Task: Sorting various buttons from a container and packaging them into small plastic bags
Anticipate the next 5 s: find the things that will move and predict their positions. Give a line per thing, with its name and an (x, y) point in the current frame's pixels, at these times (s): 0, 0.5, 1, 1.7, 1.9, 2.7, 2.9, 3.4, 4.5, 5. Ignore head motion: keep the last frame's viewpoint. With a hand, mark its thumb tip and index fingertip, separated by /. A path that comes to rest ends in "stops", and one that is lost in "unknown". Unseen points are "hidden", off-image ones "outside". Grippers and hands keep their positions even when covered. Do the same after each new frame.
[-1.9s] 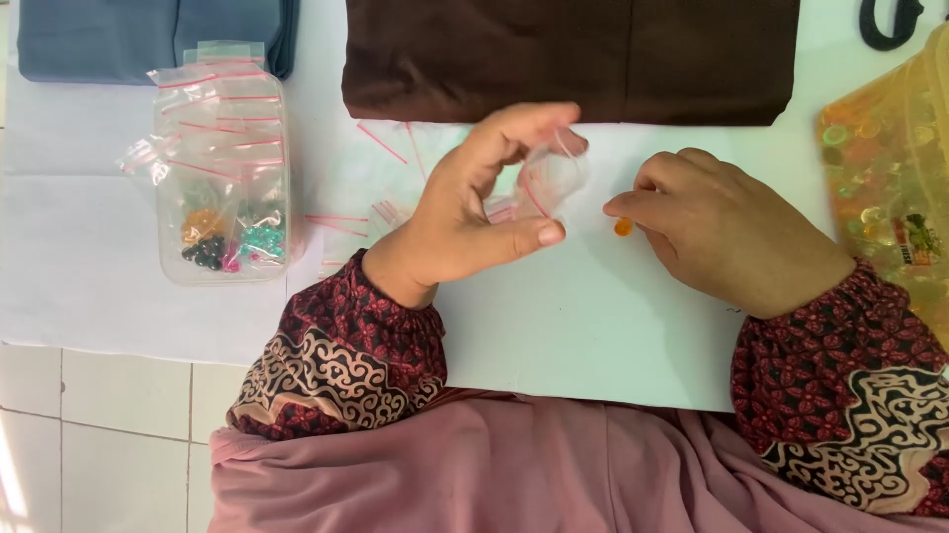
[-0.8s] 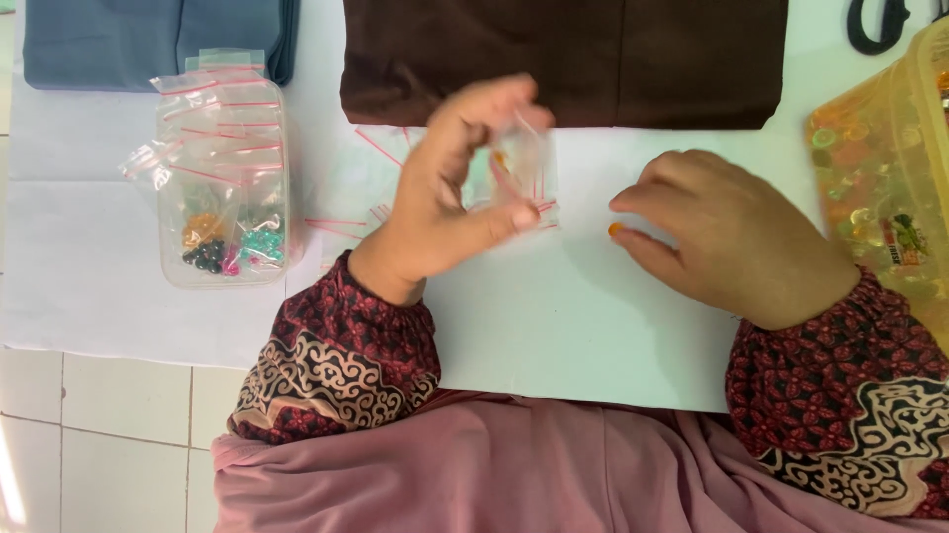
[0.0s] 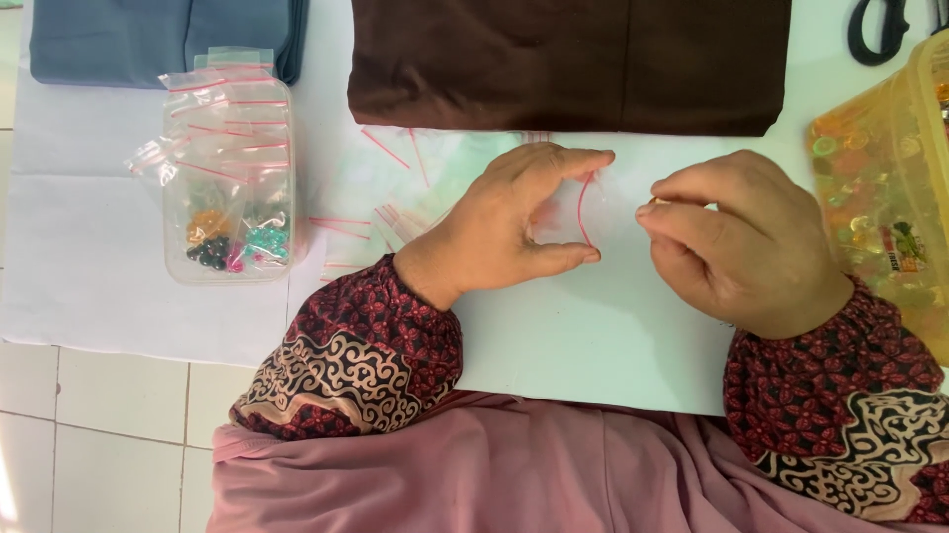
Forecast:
small clear zip bag: (575, 207) (580, 213) (614, 191) (601, 213) (608, 214) (615, 218) (639, 204) (455, 223) (256, 220) (256, 220)
left hand: (597, 256)/(603, 162) (609, 248)/(603, 164) (578, 219)/(587, 163) (591, 225)/(594, 209) (589, 226)/(599, 222) (582, 236)/(599, 228) (588, 237)/(593, 224) (355, 320)/(319, 270) (315, 376)/(295, 328) (566, 414)/(566, 376)
right hand: (673, 207)/(649, 215) (595, 269)/(605, 228) (667, 200)/(670, 201) (634, 226)/(646, 201) (622, 220)/(623, 212) (623, 235)/(625, 223) (654, 210)/(662, 195) (456, 229)/(463, 236) (309, 348)/(289, 310) (547, 403)/(537, 364)

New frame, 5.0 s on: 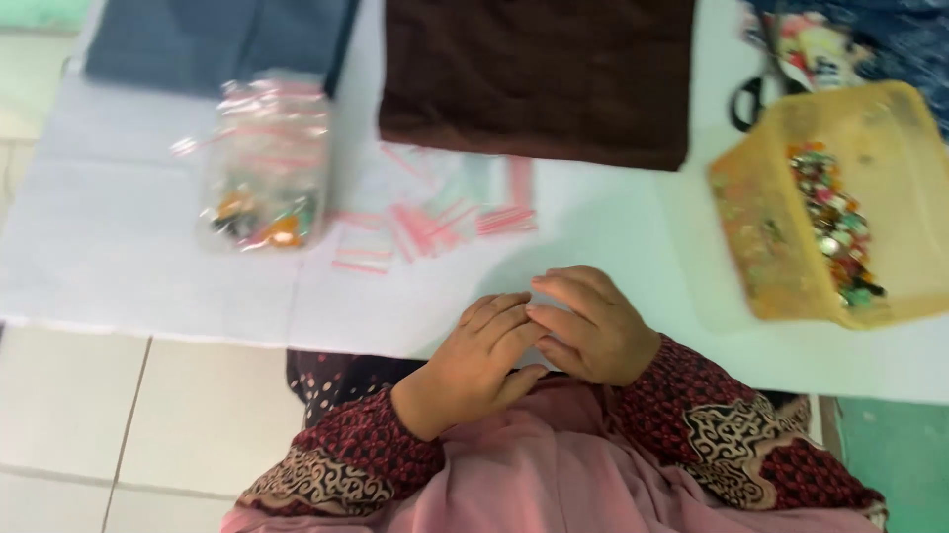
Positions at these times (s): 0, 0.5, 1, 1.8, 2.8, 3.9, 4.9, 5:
left hand: (547, 363)/(549, 323) (821, 375)/(838, 361) (828, 212)/(829, 207) (830, 224)/(814, 221) (805, 214)/(814, 224) (833, 174)/(888, 145) (838, 171)/(837, 171) (839, 172)/(840, 169)
right hand: (535, 343)/(526, 311) (768, 357)/(775, 326) (825, 214)/(810, 200) (816, 221)/(794, 223) (823, 238)/(823, 250) (856, 164)/(857, 158) (831, 185)/(805, 203) (846, 180)/(811, 186)

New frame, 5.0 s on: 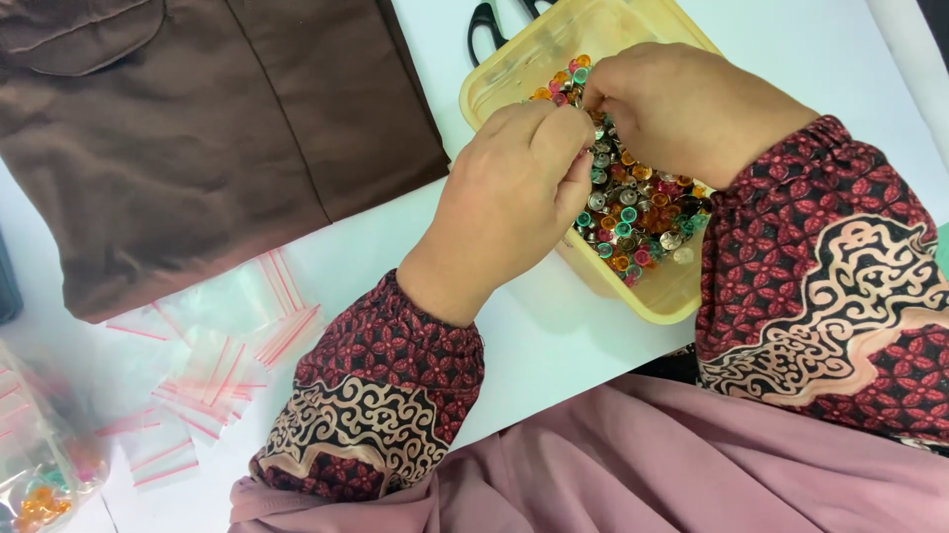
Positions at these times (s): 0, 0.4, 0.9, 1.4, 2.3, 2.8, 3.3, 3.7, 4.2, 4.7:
pink button: hidden hidden hidden hidden hidden (375, 310) (394, 335) (421, 370) hidden hidden
pink button: hidden hidden hidden hidden (383, 290) (387, 301) (412, 326) (444, 360) hidden hidden
left hand: (576, 149)/(571, 151) (575, 150)/(573, 151) (559, 156)/(555, 166) (571, 160)/(583, 149) (341, 287)/(343, 291) (391, 317)/(375, 304) (405, 357)/(419, 346) (652, 365)/(670, 327) (668, 323)/(666, 300) (534, 167)/(556, 170)
right hand: (619, 108)/(592, 123) (658, 141)/(650, 151) (653, 137)/(658, 156) (684, 158)/(678, 166) (393, 290)/(394, 285) (406, 309)/(409, 295) (405, 330)/(404, 309) (688, 446)/(681, 411) (713, 194)/(697, 191) (634, 165)/(632, 172)

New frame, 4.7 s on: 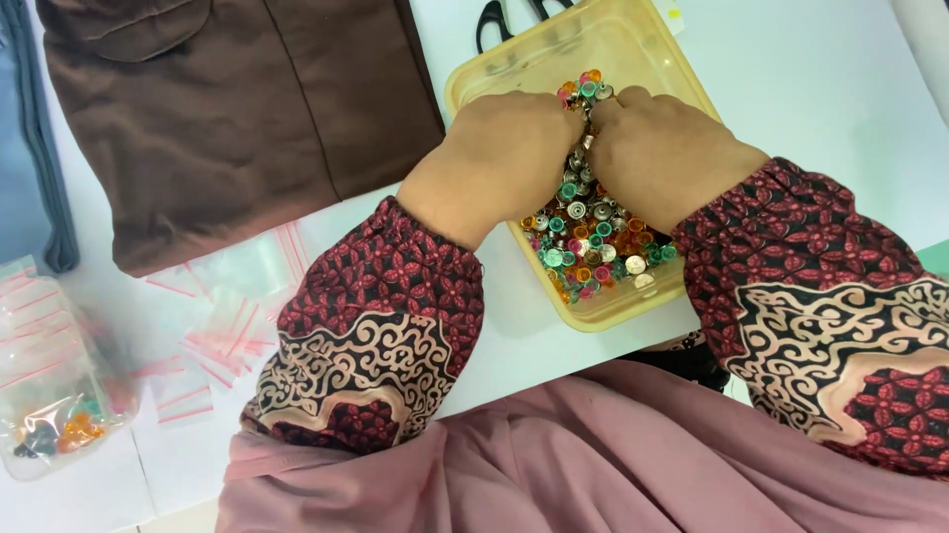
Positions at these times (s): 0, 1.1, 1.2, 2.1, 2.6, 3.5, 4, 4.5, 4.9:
bunch of pink buttons: hidden (577, 126) (572, 127) hidden hidden (568, 95) (479, 75) (422, 174) (476, 173)
left hand: (527, 151)/(550, 156) (568, 148)/(561, 106) (569, 132)/(557, 116) (540, 131)/(555, 128) (548, 115)/(553, 128) (553, 97)/(577, 82) (486, 85)/(476, 80) (435, 168)/(455, 165) (489, 168)/(500, 161)
right hand: (626, 154)/(626, 161) (599, 117)/(602, 122) (590, 118)/(593, 129) (586, 182)/(564, 196) (579, 241)/(596, 237) (589, 87)/(584, 96) (562, 119)/(557, 114) (581, 174)/(568, 181) (569, 207)/(582, 209)

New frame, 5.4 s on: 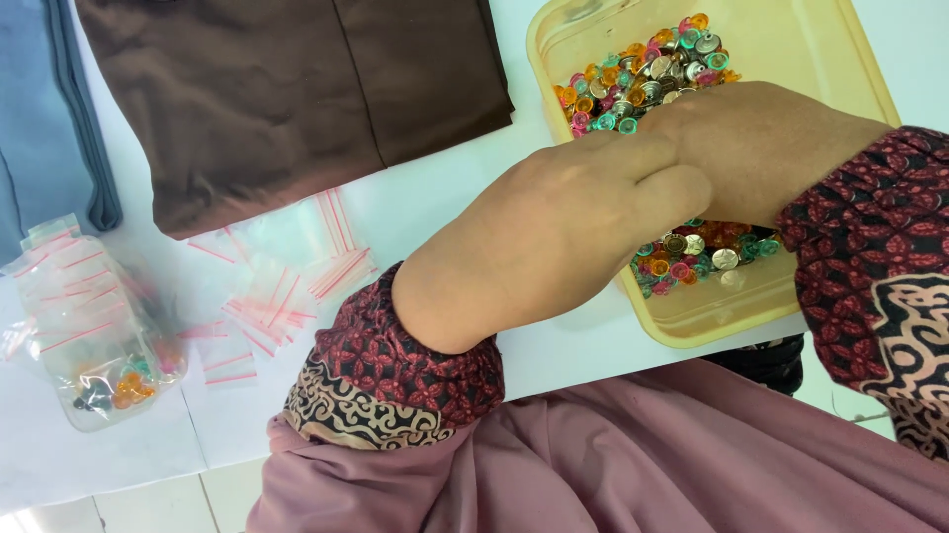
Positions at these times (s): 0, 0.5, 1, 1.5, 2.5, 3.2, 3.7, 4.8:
pink button: hidden (669, 130) (539, 184) (438, 225) hidden hidden (431, 227) (431, 227)
bunch of pink buttons: (468, 217) (399, 241) (355, 256) (367, 268) (396, 297) hidden hidden hidden
left hand: (620, 205)/(665, 215) (636, 207)/(695, 209) (373, 247)/(380, 244) (411, 237)/(411, 224) (418, 288)/(424, 279) (636, 196)/(596, 208) (646, 202)/(611, 210) (630, 160)/(625, 160)
right hand: (664, 199)/(669, 207) (688, 145)/(706, 147) (417, 300)/(423, 311) (438, 234)/(434, 224) (487, 345)/(442, 340) (709, 187)/(693, 201) (694, 196)/(707, 212) (649, 171)/(645, 144)

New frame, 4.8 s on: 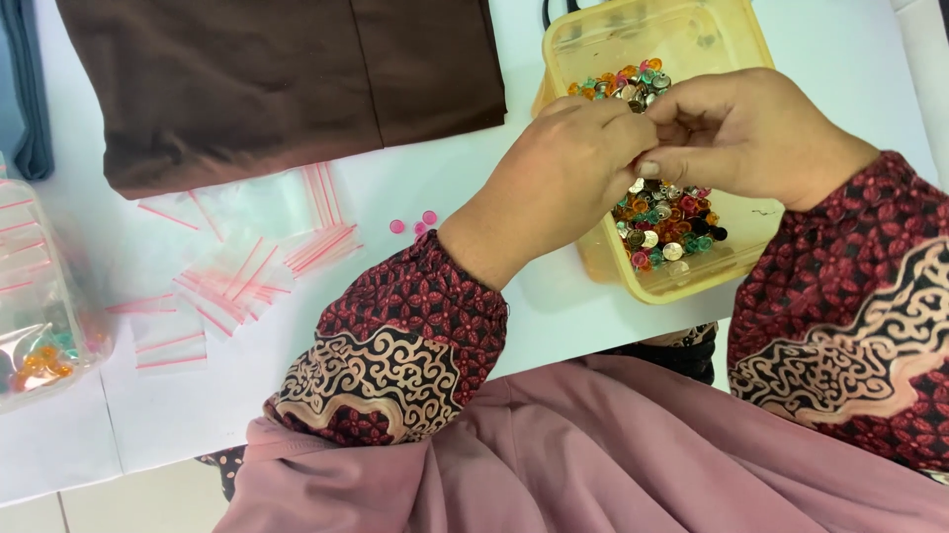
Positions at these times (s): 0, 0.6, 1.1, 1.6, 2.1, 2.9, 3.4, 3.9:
bunch of pink buttons: hidden hidden hidden (314, 221) (363, 213) (407, 206) (405, 215) (405, 215)
left hand: (634, 158)/(632, 157) (642, 148)/(631, 168) (631, 153)/(630, 156) (319, 231)/(303, 214) (362, 207)/(371, 185) (360, 221)/(400, 198) (340, 211)/(370, 181) (194, 175)/(227, 169)
right hand: (642, 172)/(637, 151) (698, 195)/(679, 209) (669, 166)/(699, 168) (380, 217)/(382, 219) (407, 187)/(389, 182) (425, 201)/(390, 206) (423, 197)/(395, 202) (311, 231)/(299, 223)

